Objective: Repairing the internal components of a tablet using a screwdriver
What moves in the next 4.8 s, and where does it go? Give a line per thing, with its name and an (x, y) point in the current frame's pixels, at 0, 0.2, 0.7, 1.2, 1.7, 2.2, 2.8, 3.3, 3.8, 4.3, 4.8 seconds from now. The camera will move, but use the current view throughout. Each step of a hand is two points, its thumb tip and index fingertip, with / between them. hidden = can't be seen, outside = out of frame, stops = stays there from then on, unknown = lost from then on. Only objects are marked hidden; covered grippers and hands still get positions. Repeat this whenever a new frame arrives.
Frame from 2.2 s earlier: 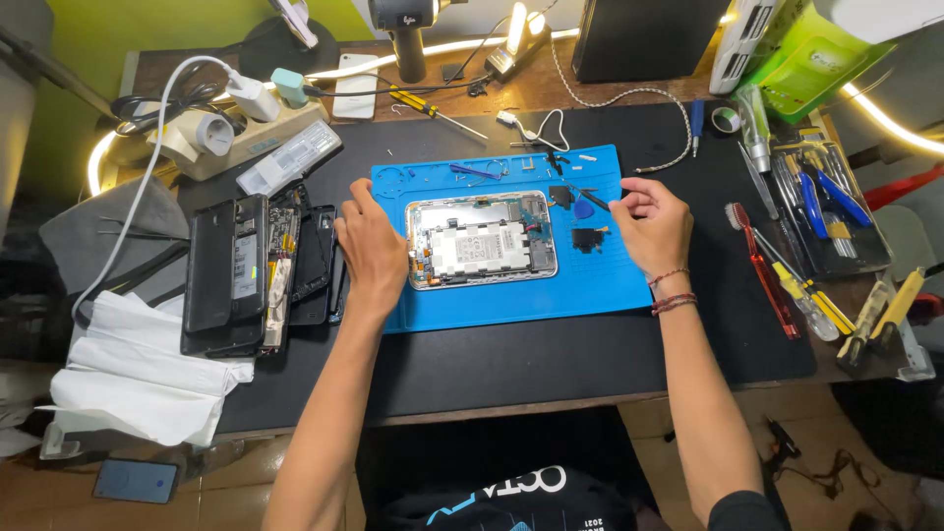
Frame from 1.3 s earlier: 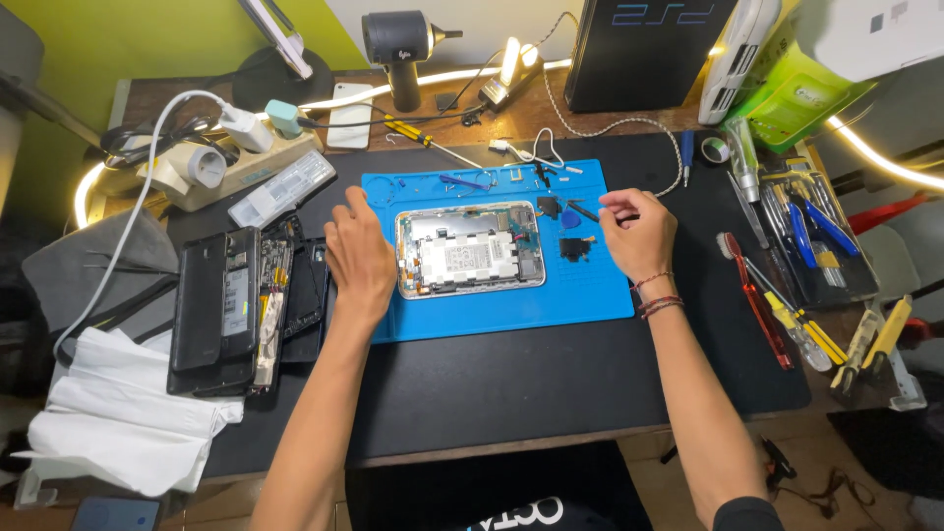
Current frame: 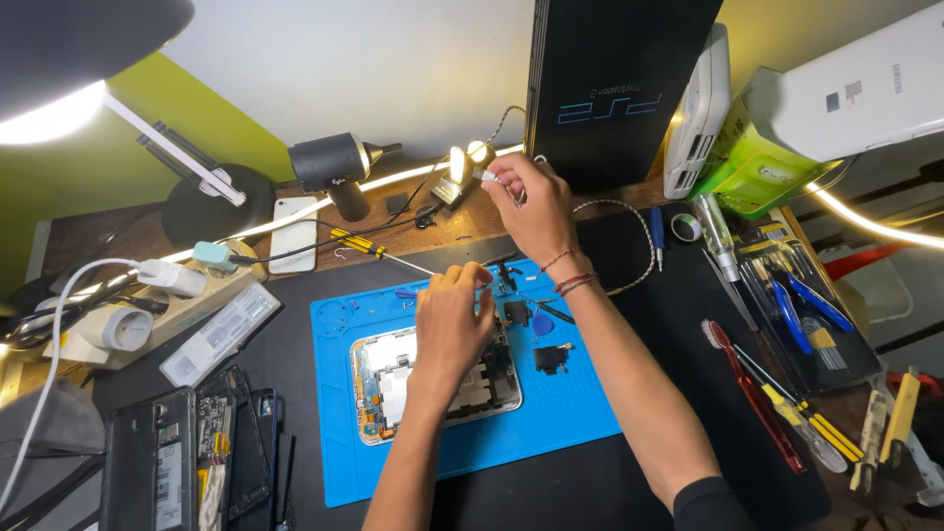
opened white tablet: (431, 376) (431, 376) (431, 376) (431, 376) (433, 374) (438, 375) (432, 381) (433, 380) (437, 396) (433, 391) (432, 400)
left hand: (488, 296)/(487, 284) (459, 297)/(468, 283) (416, 311)/(437, 292) (355, 377)/(347, 350) (409, 413)/(367, 360) (429, 454)/(366, 359) (424, 451)/(358, 355) (423, 453)/(361, 361) (421, 465)/(366, 367) (418, 459)/(362, 365) (410, 454)/(357, 361)
right hand: (484, 184)/(489, 172) (472, 183)/(475, 173) (486, 239)/(476, 228) (516, 323)/(502, 312) (485, 384)/(470, 379) (512, 357)/(502, 340) (435, 447)/(411, 346) (437, 450)/(412, 340) (438, 460)/(434, 352) (432, 461)/(433, 354) (425, 429)/(447, 359)

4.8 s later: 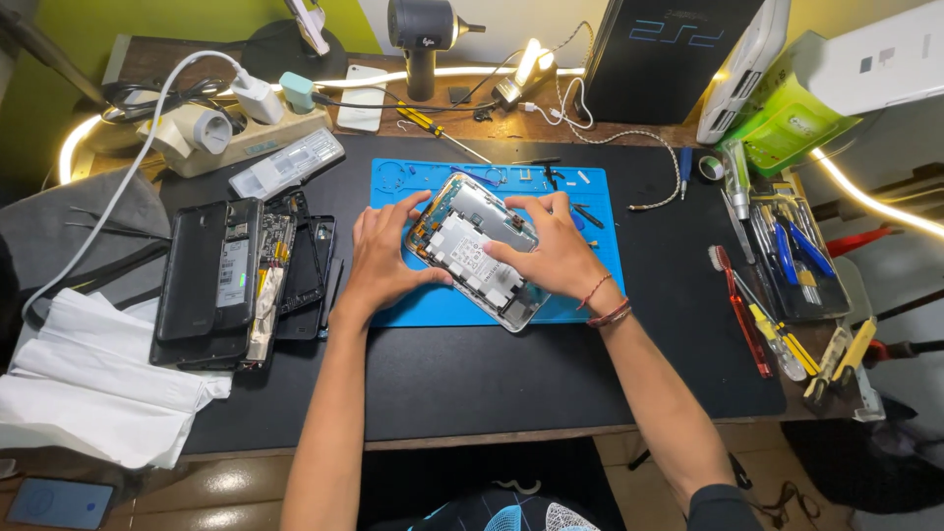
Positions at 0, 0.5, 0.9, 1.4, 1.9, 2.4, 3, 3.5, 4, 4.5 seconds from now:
left hand: (456, 285)/(426, 195) (450, 276)/(423, 206) (446, 269)/(423, 217) (439, 239)/(432, 208) (440, 229)/(439, 198) (443, 227)/(451, 204) (528, 239)/(541, 234) (528, 247)/(542, 241) (540, 248)/(554, 240) (656, 287)/(668, 282)
right hand: (483, 251)/(506, 207) (498, 295)/(518, 231) (498, 355)/(512, 242) (460, 343)/(507, 236) (450, 336)/(504, 233) (583, 203)/(600, 176) (607, 199)/(607, 190) (598, 202)/(596, 198) (699, 226)/(704, 222) (711, 207)/(711, 202)

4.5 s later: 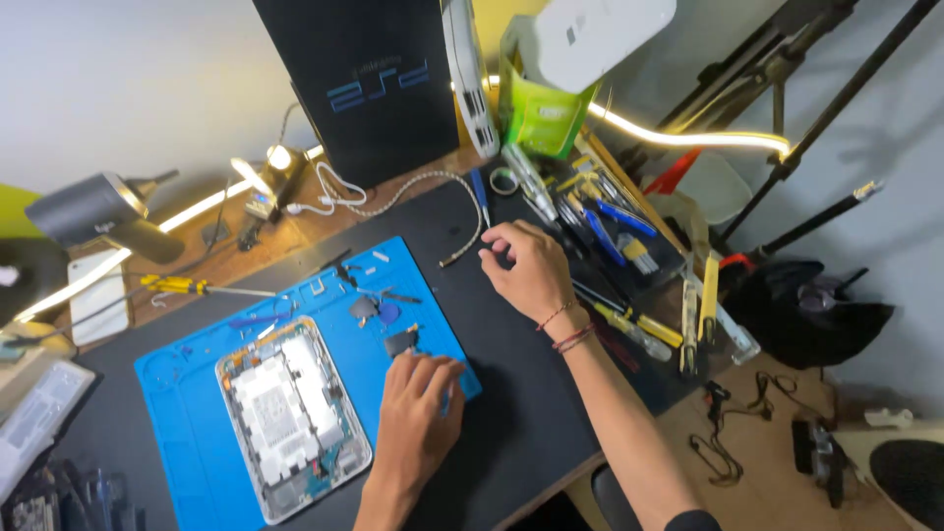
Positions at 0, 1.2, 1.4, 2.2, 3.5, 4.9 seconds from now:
blue-handled precision screwdriver: (481, 195) (484, 188) (472, 200) (456, 233) (467, 249) (387, 303)
left hand: (455, 376)/(462, 369) (436, 380)/(444, 374) (436, 384)/(441, 375) (403, 453)/(415, 454) (201, 428)/(207, 421) (203, 419)/(211, 412)
right hand: (485, 252)/(483, 247) (482, 216)/(475, 213) (490, 219)/(487, 224) (459, 258)/(461, 246) (446, 256)/(427, 255) (330, 327)/(346, 317)

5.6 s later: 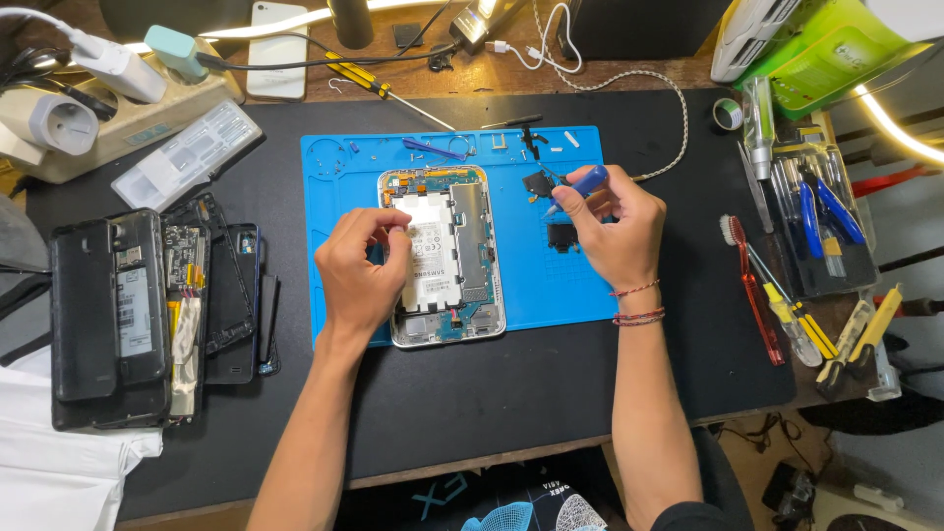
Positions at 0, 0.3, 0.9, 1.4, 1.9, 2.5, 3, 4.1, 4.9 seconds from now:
blue-handled precision screwdriver: (580, 189) (557, 194) (496, 221) stops
left hand: (392, 228)/(406, 223) (421, 238)/(430, 234) (445, 247)/(451, 247) (446, 247)/(448, 252) (447, 250)/(446, 254) (444, 249)/(443, 257) (443, 246)/(442, 251) (445, 247)/(444, 252) (437, 248)/(438, 259)
right hand: (557, 186)/(569, 181) (549, 187)/(549, 188) (485, 218)/(487, 211) stops

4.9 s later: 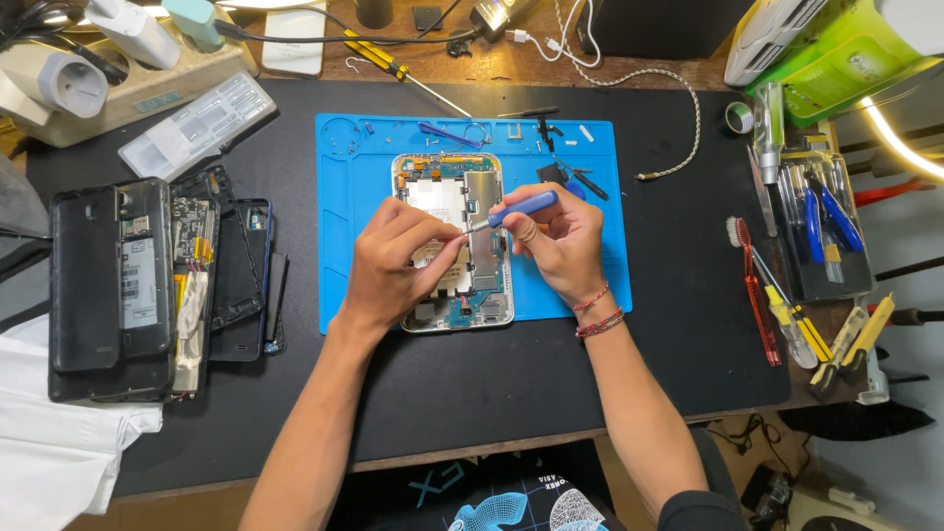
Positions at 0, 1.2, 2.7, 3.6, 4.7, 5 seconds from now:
blue-handled precision screwdriver: (513, 212) (513, 213) (493, 237) (489, 247) (476, 258) (475, 257)
left hand: (456, 232)/(457, 243) (461, 236)/(455, 235) (432, 223)/(440, 223) (481, 269)/(474, 247) (477, 268)/(469, 254) (483, 269)/(480, 238)
right hand: (505, 211)/(507, 200) (505, 210)/(508, 200) (464, 242)/(472, 232) (459, 262)/(483, 253) (475, 266)/(473, 246) (472, 258)/(475, 241)

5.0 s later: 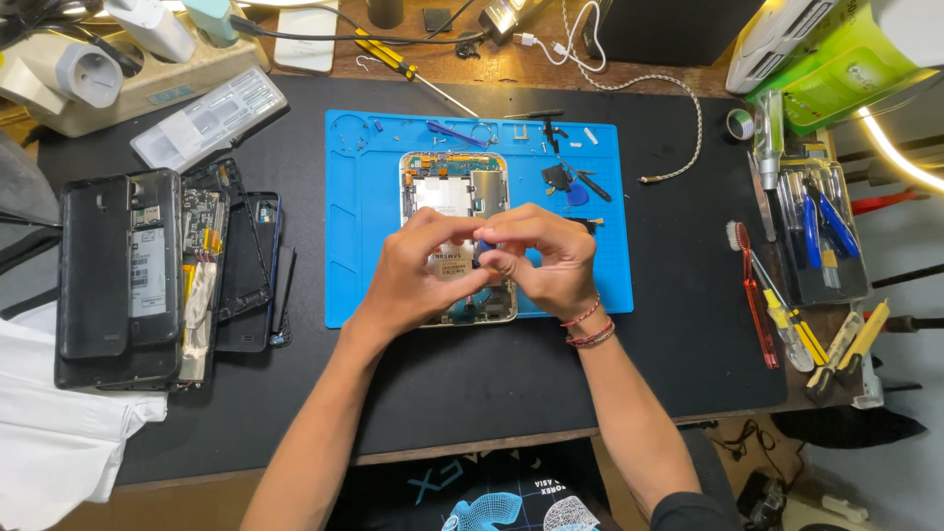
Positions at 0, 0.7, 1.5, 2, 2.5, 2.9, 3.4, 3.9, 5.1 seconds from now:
left hand: (490, 265)/(488, 234) (492, 264)/(486, 223) (485, 260)/(479, 203) (496, 265)/(492, 217) (499, 270)/(484, 195) (490, 265)/(486, 191) (487, 266)/(486, 190) (485, 268)/(489, 198) (486, 266)/(495, 213)
right hand: (481, 253)/(485, 236) (479, 261)/(486, 237) (495, 245)/(484, 236) (483, 257)/(479, 253) (483, 266)/(494, 240) (487, 253)/(487, 236) (488, 253)/(486, 241) (494, 250)/(488, 240) (479, 265)/(502, 249)

